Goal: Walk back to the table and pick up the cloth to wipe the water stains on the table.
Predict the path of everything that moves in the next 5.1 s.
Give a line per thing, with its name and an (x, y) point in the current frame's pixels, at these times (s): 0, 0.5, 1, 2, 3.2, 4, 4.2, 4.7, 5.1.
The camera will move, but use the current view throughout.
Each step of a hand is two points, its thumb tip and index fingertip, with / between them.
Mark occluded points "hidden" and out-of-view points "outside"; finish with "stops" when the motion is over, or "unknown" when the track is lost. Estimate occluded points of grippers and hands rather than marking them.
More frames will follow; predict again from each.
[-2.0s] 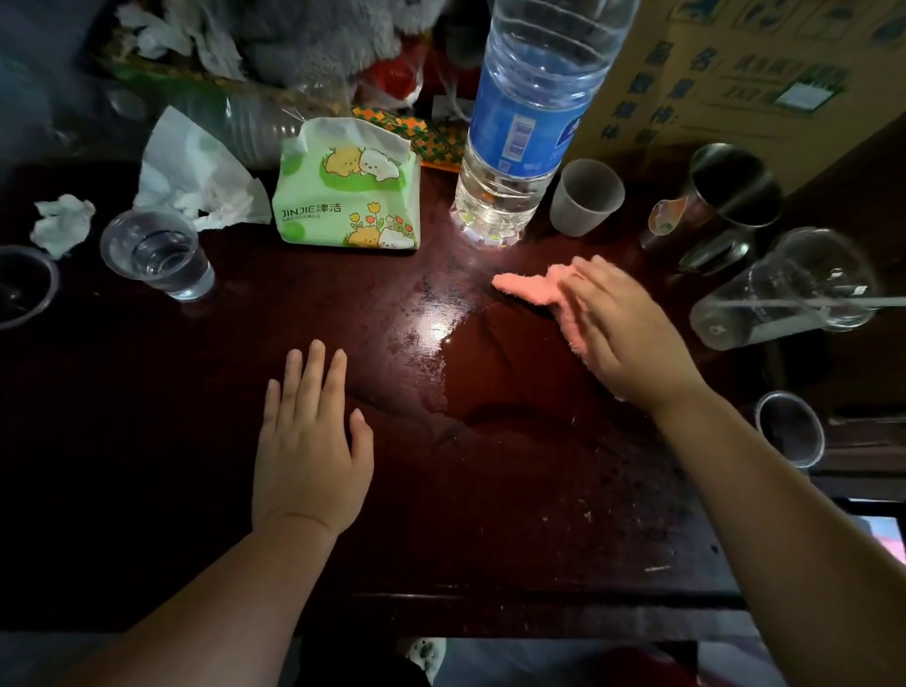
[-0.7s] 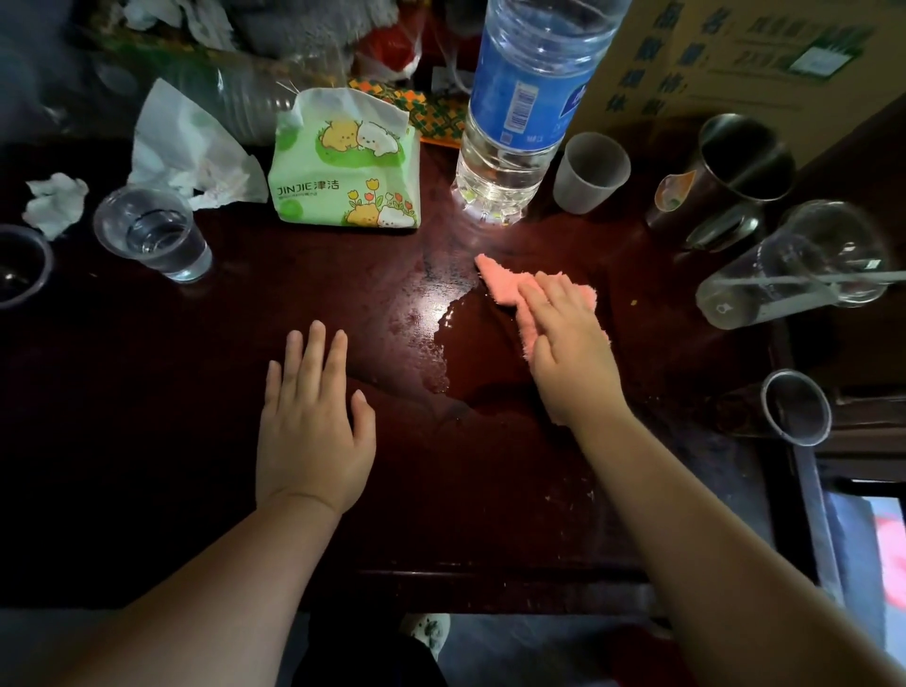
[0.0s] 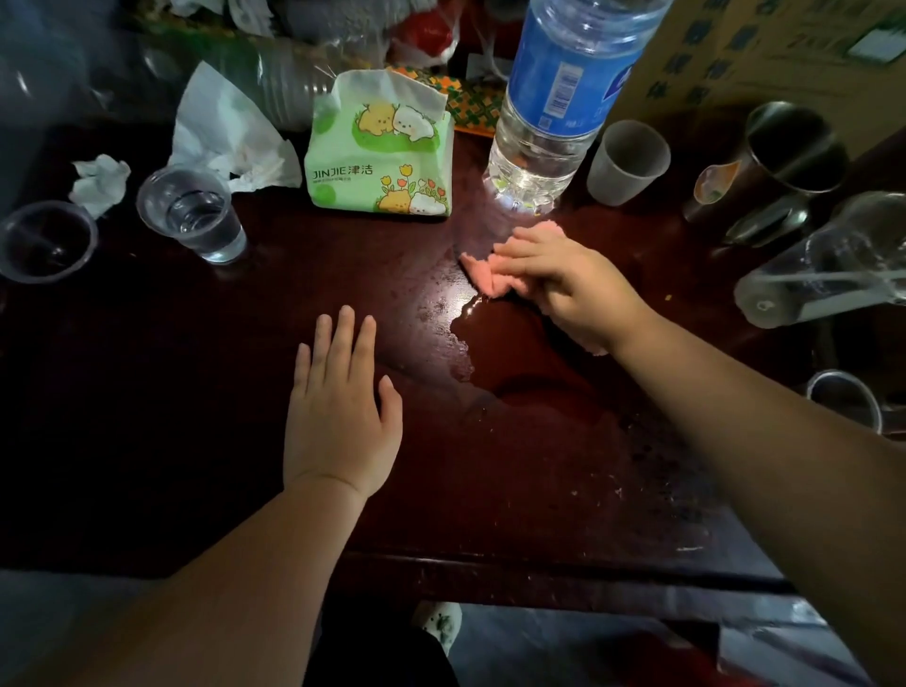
pink cleaning cloth: (515, 266) (535, 269) (527, 280) (512, 300) (625, 365) (553, 326) (533, 321) (511, 300) (471, 305)
right hand: (532, 283)/(493, 266) (525, 273)/(544, 258) (489, 295)/(495, 268) (558, 300)/(514, 284) (619, 368)/(628, 312) (551, 322)/(539, 268) (527, 330)/(493, 280) (519, 333)/(521, 284) (520, 335)/(459, 303)

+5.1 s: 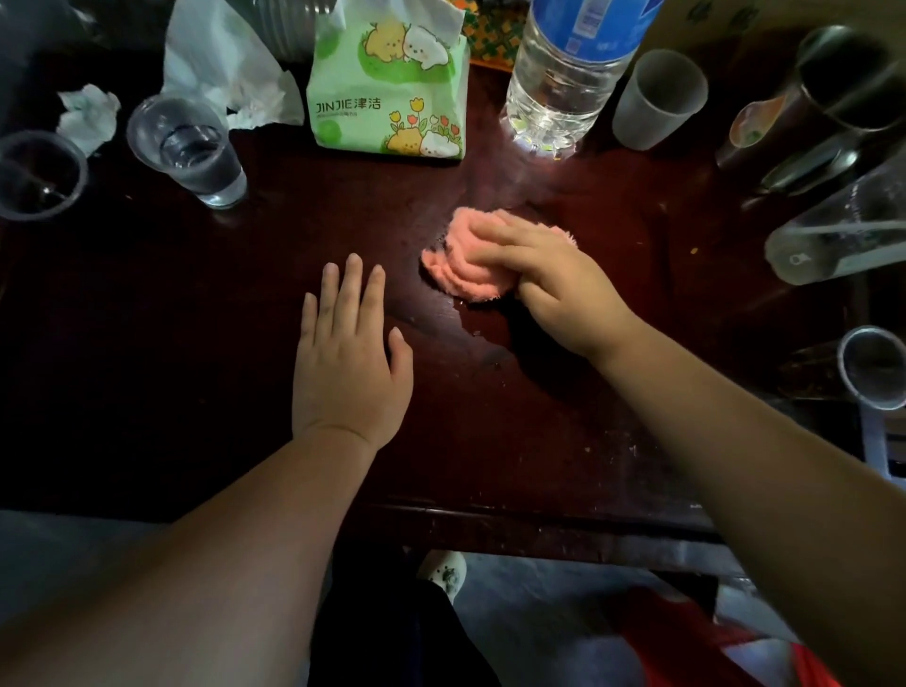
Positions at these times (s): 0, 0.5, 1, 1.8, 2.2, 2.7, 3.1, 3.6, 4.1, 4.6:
pink cleaning cloth: (484, 255) (504, 325) (622, 228) (464, 295) (606, 242) (492, 338) (572, 216) (522, 340) (590, 197) (575, 336)
right hand: (536, 288)/(471, 253) (551, 334)/(496, 335) (668, 259)/(636, 211) (503, 347)/(462, 287) (635, 273)/(642, 216) (497, 355)/(471, 317) (565, 222)/(568, 193) (529, 369)/(503, 325) (568, 217)/(577, 185) (578, 364)/(561, 318)

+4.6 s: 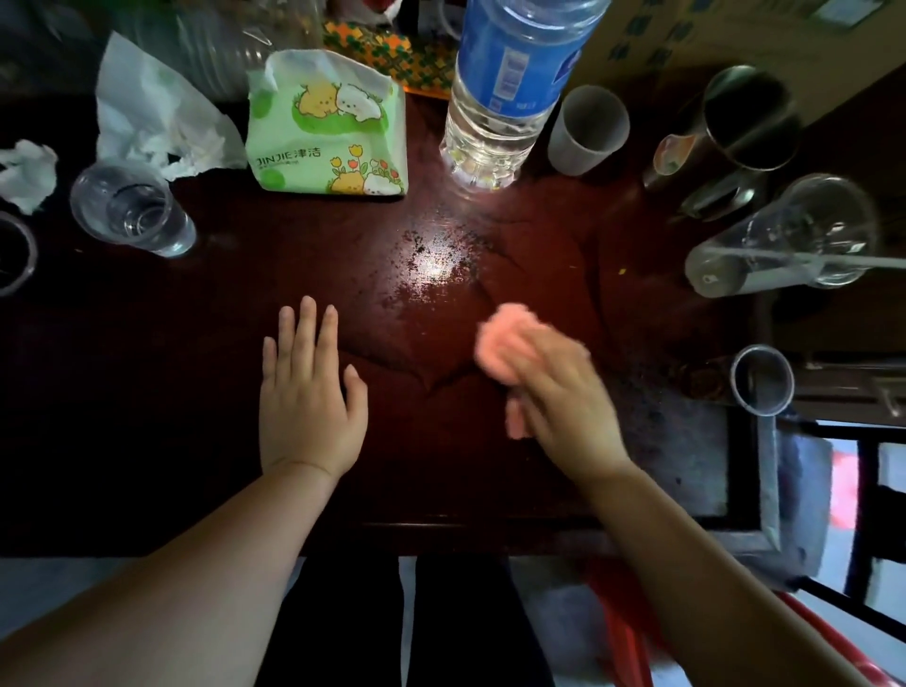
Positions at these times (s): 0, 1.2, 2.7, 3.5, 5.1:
pink cleaning cloth: (515, 358) (463, 275) (434, 266) (565, 380) (38, 461)
left hand: (348, 365)/(323, 308) (483, 301)/(433, 253) (455, 281)/(418, 233) (554, 417)/(575, 369) outside
right hand: (518, 383)/(503, 343) (632, 436)/(692, 441) (630, 432)/(690, 435) (633, 437)/(689, 432) (118, 479)/(50, 429)

